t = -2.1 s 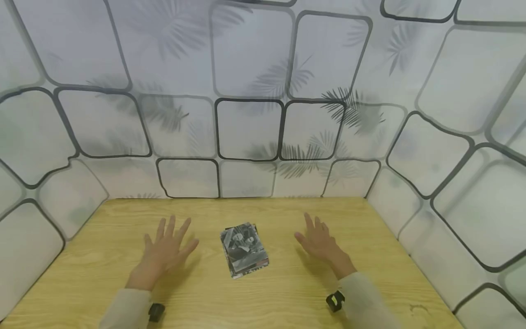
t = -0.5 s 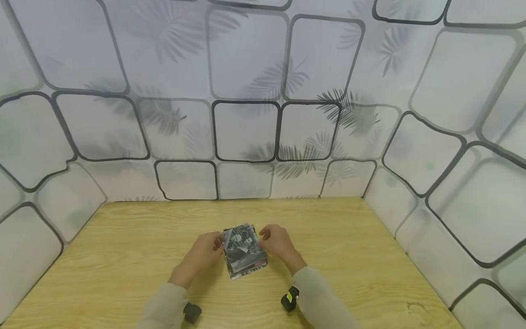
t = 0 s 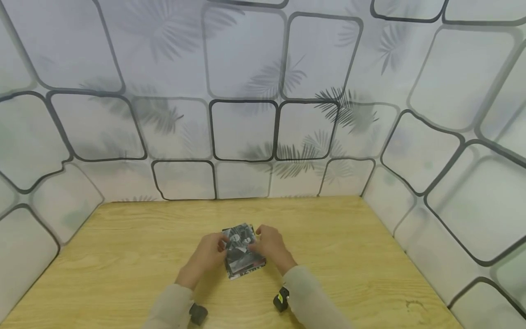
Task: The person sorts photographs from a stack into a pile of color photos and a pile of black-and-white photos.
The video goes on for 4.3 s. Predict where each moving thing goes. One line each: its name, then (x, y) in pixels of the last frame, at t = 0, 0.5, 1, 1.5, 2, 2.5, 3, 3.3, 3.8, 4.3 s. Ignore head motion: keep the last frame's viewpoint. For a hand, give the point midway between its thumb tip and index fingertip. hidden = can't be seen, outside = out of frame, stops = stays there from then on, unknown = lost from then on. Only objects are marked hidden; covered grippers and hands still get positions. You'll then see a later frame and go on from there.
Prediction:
gray black-and-white photo of two people: (242, 249) (242, 248) (242, 245) (241, 238) (237, 238) (233, 239) (244, 241) (254, 239) (275, 234) (292, 232)
left hand: (228, 248) (230, 251) (229, 246) (228, 237) (223, 236) (219, 237) (229, 242) (238, 240) (259, 234) (279, 231)
right hand: (253, 240) (253, 242) (252, 238) (251, 230) (251, 233) (247, 234) (259, 235) (268, 233) (288, 229) (305, 228)

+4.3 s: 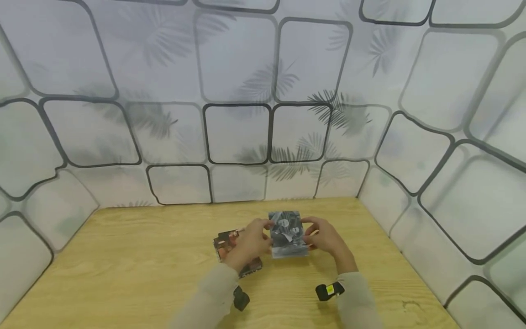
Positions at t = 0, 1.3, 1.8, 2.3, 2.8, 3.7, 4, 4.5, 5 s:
gray black-and-white photo of two people: (288, 234) (312, 239) stops
left hand: (274, 234) (298, 238) (300, 240) (302, 242) (302, 243) (275, 238) (251, 238) (233, 241) (222, 246)
right hand: (301, 230) (326, 237) (329, 238) (329, 240) (330, 240) (294, 233) (281, 239) (264, 244) (252, 246)

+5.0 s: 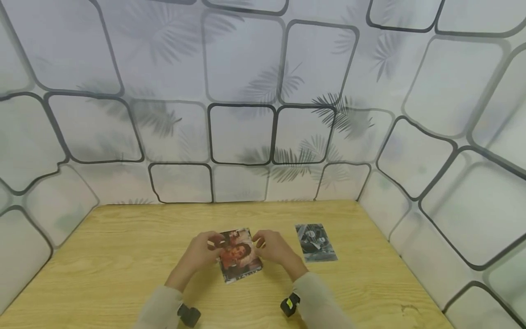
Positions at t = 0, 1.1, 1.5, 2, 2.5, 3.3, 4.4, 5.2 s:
color photo of a woman in red: (239, 253) (238, 253) (236, 251) (234, 247) (227, 245) (206, 242) (175, 244) (168, 250)
left hand: (223, 246) (221, 248) (220, 245) (219, 243) (212, 242) (192, 242) (165, 243) (158, 249)
right hand: (253, 246) (253, 244) (251, 244) (249, 244) (241, 242) (223, 239) (192, 242) (186, 249)

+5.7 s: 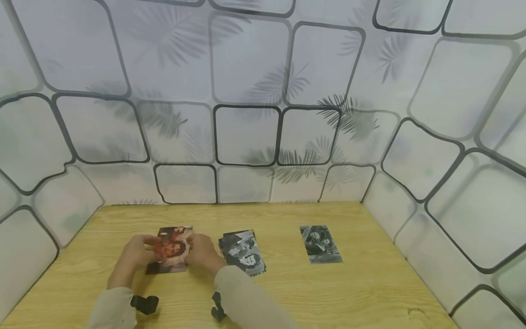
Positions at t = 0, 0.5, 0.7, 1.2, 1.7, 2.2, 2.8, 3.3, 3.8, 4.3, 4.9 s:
left hand: (161, 250) (157, 248) (157, 245) (190, 235) (214, 244) (223, 249) (227, 251) (226, 253) (228, 252) (227, 251) (224, 247)

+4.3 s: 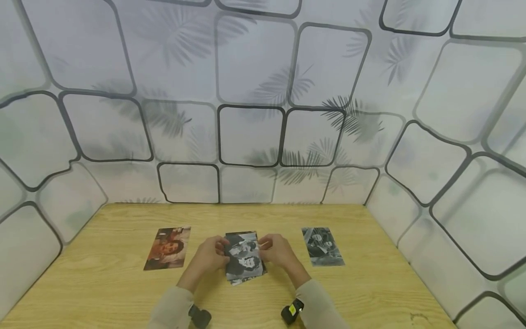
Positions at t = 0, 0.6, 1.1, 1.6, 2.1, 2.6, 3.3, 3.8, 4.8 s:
black-and-white close-up photo of several faces: (244, 256) (241, 253) (237, 251) (247, 250) (267, 247) (292, 245) (319, 243) (321, 242) (323, 246)
left hand: (228, 252) (225, 247) (222, 246) (233, 245) (252, 245) (277, 243) (302, 242) stops
right hand: (258, 248) (258, 248) (257, 247) (261, 244) (280, 240) (304, 236) (329, 237) (334, 238) (330, 235)

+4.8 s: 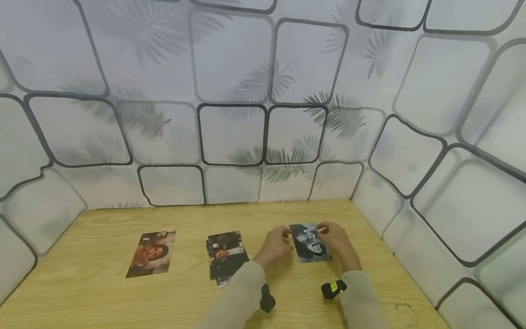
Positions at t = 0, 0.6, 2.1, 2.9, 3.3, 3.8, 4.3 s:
dark color photo of a man in a suit: (229, 255) (229, 255) (228, 254) (216, 249) (207, 247) (195, 245) (177, 246)
left hand: (290, 240) (249, 242) (211, 253) (201, 250) (191, 248) (180, 246) (161, 245)
right hand: (317, 231) (277, 232) (240, 243) (231, 243) (221, 244) (212, 242) (195, 243)

